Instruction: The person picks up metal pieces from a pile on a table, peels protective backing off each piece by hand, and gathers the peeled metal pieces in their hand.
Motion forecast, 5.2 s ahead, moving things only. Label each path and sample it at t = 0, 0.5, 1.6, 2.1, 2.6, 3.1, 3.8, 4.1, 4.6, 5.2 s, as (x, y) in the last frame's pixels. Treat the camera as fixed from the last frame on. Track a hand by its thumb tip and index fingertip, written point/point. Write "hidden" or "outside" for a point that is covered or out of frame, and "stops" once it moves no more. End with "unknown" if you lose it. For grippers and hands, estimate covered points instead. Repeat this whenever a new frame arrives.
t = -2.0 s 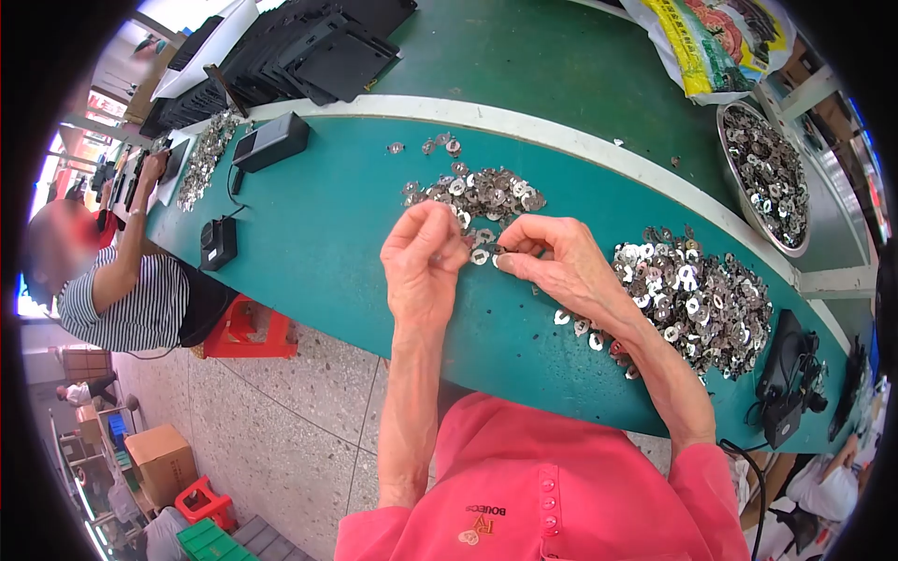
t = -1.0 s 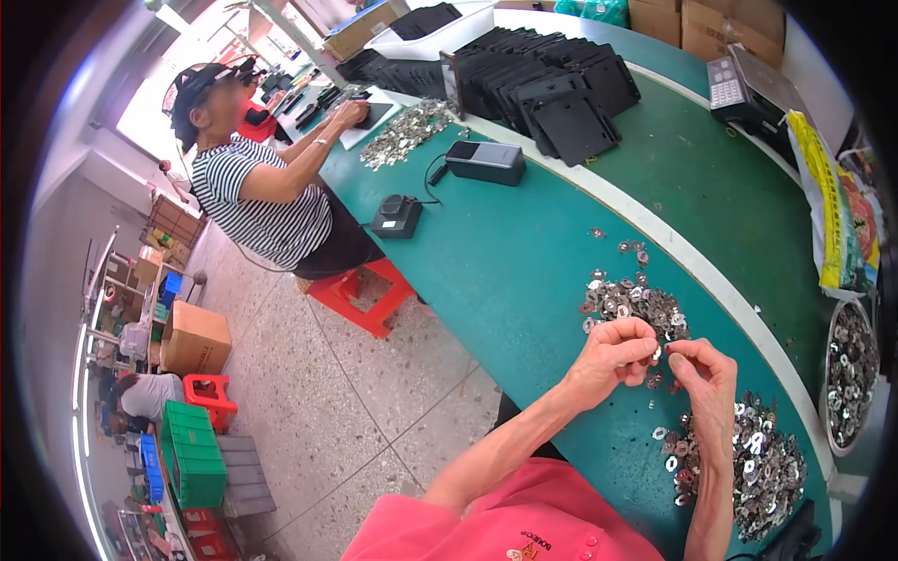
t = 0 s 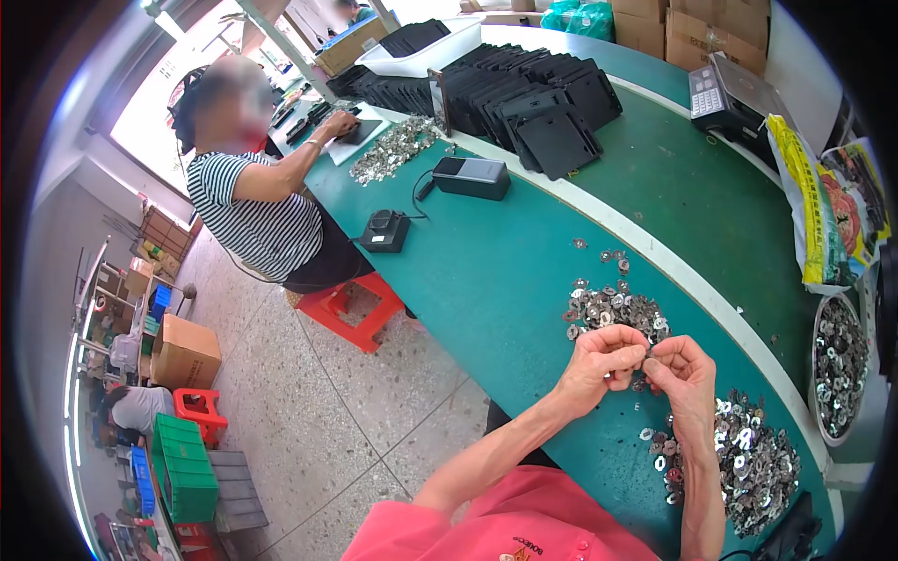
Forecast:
handful of small metal pieces: (610, 376) (589, 359) (546, 357) (545, 363) (548, 361) (552, 358) (555, 358) (556, 365) (553, 362) (550, 357)
left hand: (637, 348)/(644, 342) (616, 333)/(613, 333) (550, 327)/(555, 321) (553, 330)/(561, 326) (585, 349)/(593, 343) (554, 332)/(564, 330) (557, 337)/(566, 332) (565, 338)/(574, 329) (578, 338)/(585, 341) (545, 324)/(557, 336)
right hand: (648, 363)/(655, 353) (644, 362)/(648, 354) (603, 368)/(605, 357) (607, 368)/(607, 364) (608, 366)/(611, 353) (598, 376)/(598, 372) (613, 355)/(601, 346) (607, 361)/(600, 352) (596, 362)/(597, 361) (598, 378)/(598, 369)

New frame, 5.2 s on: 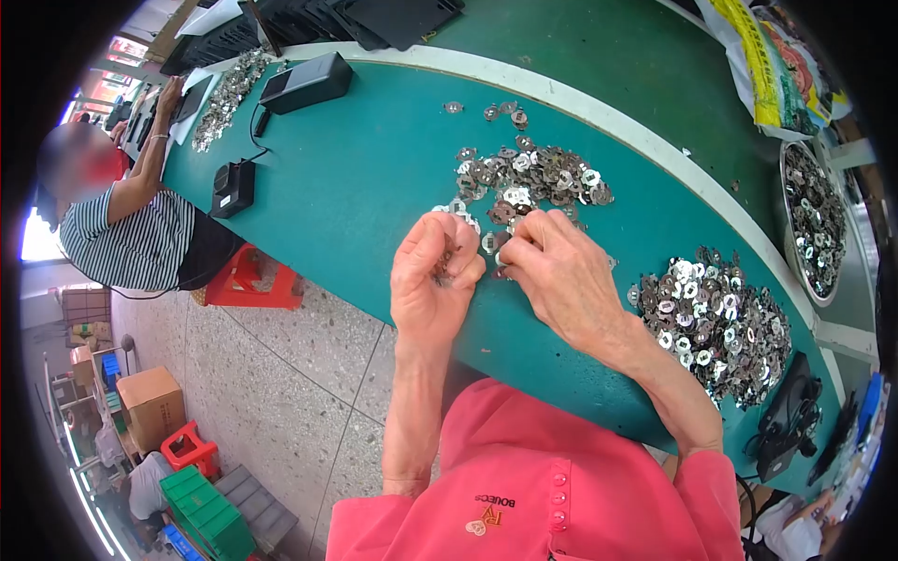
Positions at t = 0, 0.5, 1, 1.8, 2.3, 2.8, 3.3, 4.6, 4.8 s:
handful of small metal pieces: (443, 266) (435, 268) (429, 269) (418, 273) (437, 302) (470, 306) (396, 295) (407, 300) (407, 299)
left hand: (422, 224)/(444, 235) (412, 224)/(431, 222) (490, 238)/(497, 226) (398, 247)/(410, 246) (443, 261)/(445, 240) (481, 254)/(488, 242) (377, 263)/(390, 267) (387, 255)/(403, 247) (390, 255)/(405, 247)
right hand: (523, 271)/(519, 260) (529, 271)/(526, 265) (525, 247)/(519, 231) (519, 271)/(517, 257) (521, 263)/(527, 254) (515, 268)/(507, 256) (493, 250)/(490, 226) (483, 249)/(484, 239) (474, 246)/(479, 235)

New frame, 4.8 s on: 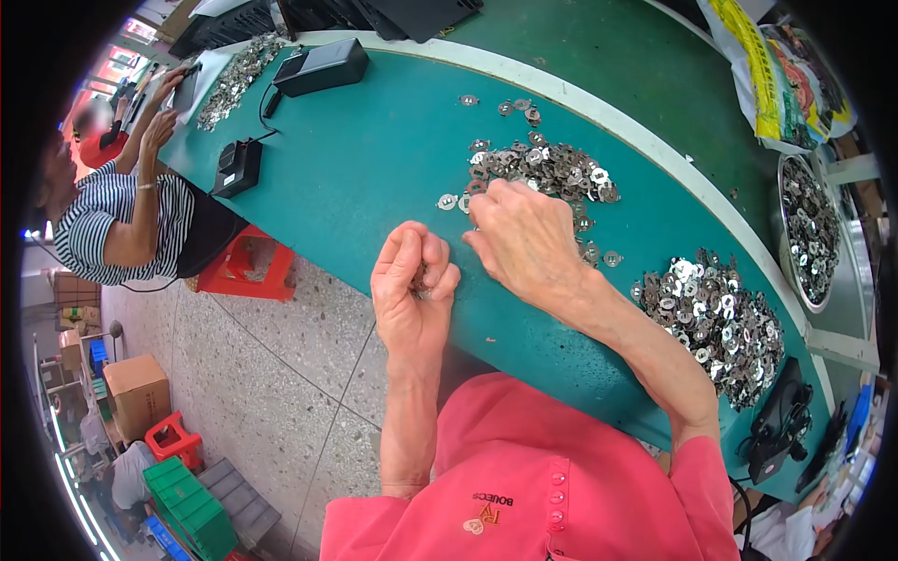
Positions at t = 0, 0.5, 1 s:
handful of small metal pieces: (418, 280) (448, 264) (464, 257)
left hand: (403, 235)/(420, 228) (474, 242)/(480, 224) (495, 239)/(496, 229)
right hand: (486, 233)/(492, 223) (519, 216)/(507, 224) (521, 242)/(515, 240)

